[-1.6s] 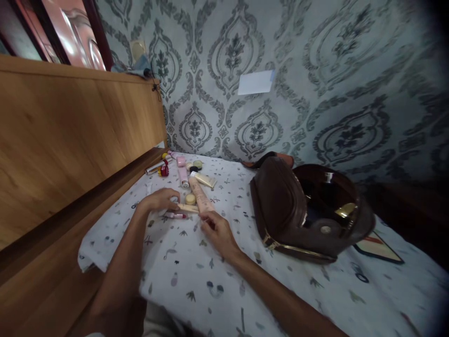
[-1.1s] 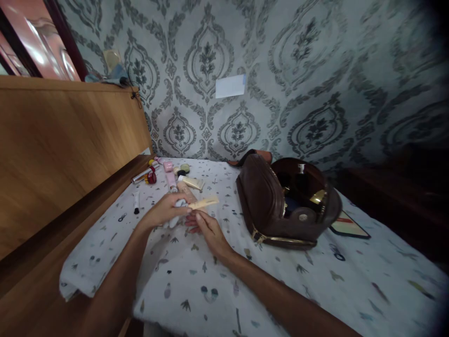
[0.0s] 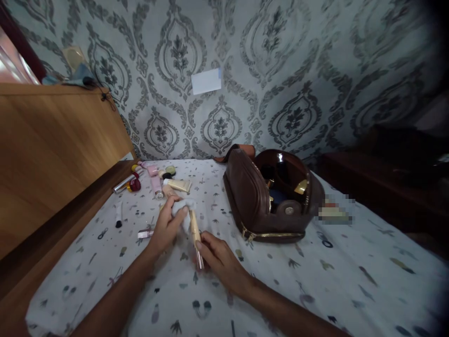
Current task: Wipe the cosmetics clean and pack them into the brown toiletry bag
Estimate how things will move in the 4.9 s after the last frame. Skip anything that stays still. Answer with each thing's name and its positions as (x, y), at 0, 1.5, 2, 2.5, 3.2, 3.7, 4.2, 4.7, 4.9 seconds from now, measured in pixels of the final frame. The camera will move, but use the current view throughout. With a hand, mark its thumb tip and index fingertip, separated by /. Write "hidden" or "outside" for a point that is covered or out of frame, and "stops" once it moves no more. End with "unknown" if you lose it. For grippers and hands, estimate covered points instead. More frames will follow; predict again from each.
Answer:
slim beige tube with metallic cap: (196, 238) (207, 227) (212, 226) (217, 224) (306, 145) (295, 169) (293, 178) stops
white wipe: (182, 214) (198, 222) (209, 232) (190, 225) (202, 236) stops
left hand: (186, 206)/(186, 202) (197, 222)/(201, 217) (206, 234)/(215, 227) (194, 215)/(195, 215) (206, 232)/(208, 230) (206, 234)/(210, 231) (205, 235)/(210, 233) (206, 236)/(210, 236) (206, 236)/(210, 237)
right hand: (194, 240)/(200, 255) (207, 231)/(207, 230) (207, 234)/(209, 235) (216, 222)/(219, 225) (325, 127)/(332, 135) (293, 157)/(297, 148) (290, 170)/(288, 164) (290, 163)/(299, 174) (291, 161)/(286, 163)

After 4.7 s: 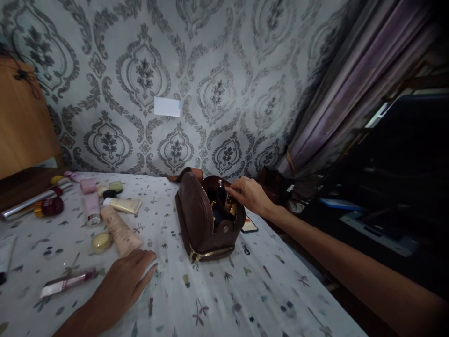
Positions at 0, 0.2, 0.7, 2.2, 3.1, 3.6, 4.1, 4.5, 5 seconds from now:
white wipe: (150, 268) (151, 268) (151, 268) (152, 269) (152, 269) (152, 268) (150, 268) (139, 248) hidden
left hand: (154, 265)/(158, 264) (154, 265)/(157, 265) (153, 267)/(155, 269) (153, 267)/(154, 271) (154, 267)/(154, 273) (154, 267)/(153, 273) (152, 266)/(153, 270) (142, 249)/(145, 246) (55, 219)/(69, 204)
right hand: (226, 188)/(231, 197) (227, 186)/(224, 187) (218, 178)/(221, 185) (226, 182)/(219, 183) (226, 194)/(221, 193) (221, 191)/(219, 192) (217, 192)/(214, 196) (154, 283)/(163, 295) (148, 275)/(161, 291)

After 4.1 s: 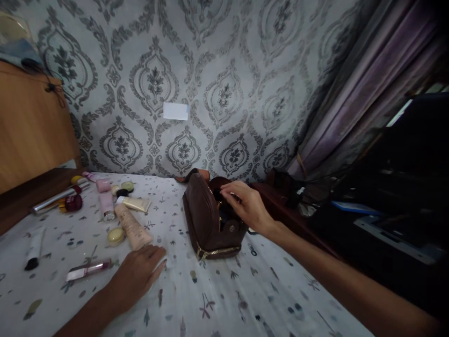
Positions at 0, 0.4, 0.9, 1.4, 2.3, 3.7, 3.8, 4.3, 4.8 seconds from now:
white tube with black cap: (35, 248) (35, 248) (35, 248) (90, 244) (168, 238) (164, 252) (165, 252) (163, 241) (161, 249)
white wipe: (161, 262) (151, 243) hidden hidden (159, 249) (160, 249) (163, 249) (159, 245) (155, 241)
left hand: (162, 260)/(163, 264) (154, 243)/(156, 241) (80, 213)/(91, 200) (41, 243)/(29, 238) (165, 251)/(169, 234) (153, 249)/(166, 238) (154, 252)/(168, 241) (153, 248)/(164, 236) (149, 244)/(161, 231)
right hand: (224, 192)/(221, 196) (166, 273)/(173, 284) (160, 267)/(171, 283) (160, 269)/(173, 285) (169, 260)/(164, 241) (161, 269)/(160, 252) (162, 267)/(162, 252) (164, 266)/(163, 244) (162, 270)/(160, 245)

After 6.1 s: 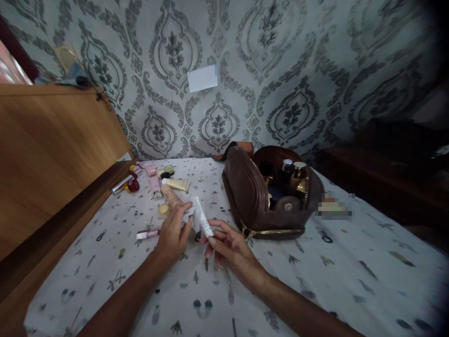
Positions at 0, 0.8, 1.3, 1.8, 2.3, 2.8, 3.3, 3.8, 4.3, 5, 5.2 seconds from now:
white tube with black cap: (203, 219) (206, 218) (204, 224) (200, 221) (240, 182) (287, 143) (282, 158) (279, 165) stops
white wipe: (191, 217) (201, 226) (203, 231) (203, 243) (202, 232) (201, 238) stops
left hand: (190, 218)/(193, 206) (202, 224)/(200, 214) (210, 228)/(207, 218) (201, 219)/(202, 214) (205, 228)/(204, 219) (203, 228)/(208, 225) (203, 229)/(209, 227) (204, 232)/(210, 226) stops
right hand: (207, 237)/(204, 224) (208, 236)/(210, 226) (206, 247)/(208, 238) (211, 238)/(213, 235) (265, 174)/(264, 169) (293, 128)/(299, 123) (284, 147)/(288, 146) (280, 158)/(277, 158) (277, 161)/(273, 161) (278, 152)/(273, 157) (277, 154)/(272, 160)

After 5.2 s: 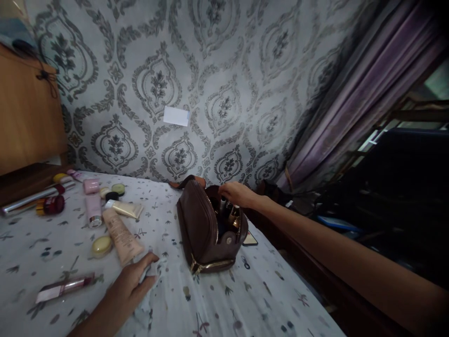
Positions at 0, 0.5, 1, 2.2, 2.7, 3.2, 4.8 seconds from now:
pink lip gloss tube: (65, 288) (65, 288) (65, 288) (65, 288) (65, 288) (75, 277) (137, 253)
white wipe: (147, 275) (150, 276) (148, 282) (147, 287) (114, 241) (66, 220) (129, 245)
left hand: (152, 272)/(160, 263) (153, 272)/(160, 263) (153, 270)/(158, 262) (153, 261)/(156, 259) (121, 226)/(122, 229) (67, 207)/(69, 199) (139, 237)/(135, 230)
right hand: (223, 193)/(219, 197) (224, 193)/(219, 196) (226, 191)/(219, 194) (167, 276)/(162, 268) (133, 257)/(128, 250) (86, 277)/(82, 278) (137, 252)/(134, 249)

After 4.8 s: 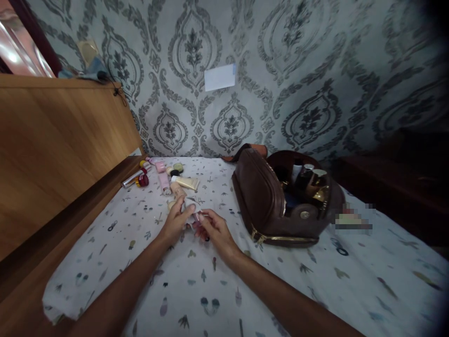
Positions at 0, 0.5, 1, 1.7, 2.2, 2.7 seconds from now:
pink lip gloss tube: (197, 216) (201, 210) (202, 207) (203, 209) (203, 205) (209, 209)
white wipe: (190, 210) (183, 207) (185, 206) (191, 213) (197, 214) (198, 217)
left hand: (196, 204)/(194, 199) (179, 189)/(194, 199) (184, 191)/(194, 204) (190, 198)/(195, 213) (207, 217)/(205, 204) (204, 221)/(208, 206)
right hand: (197, 215)/(195, 214) (203, 211)/(200, 208) (206, 210)/(201, 207) (205, 211)/(201, 210) (206, 208)/(205, 211) (203, 211)/(206, 206)

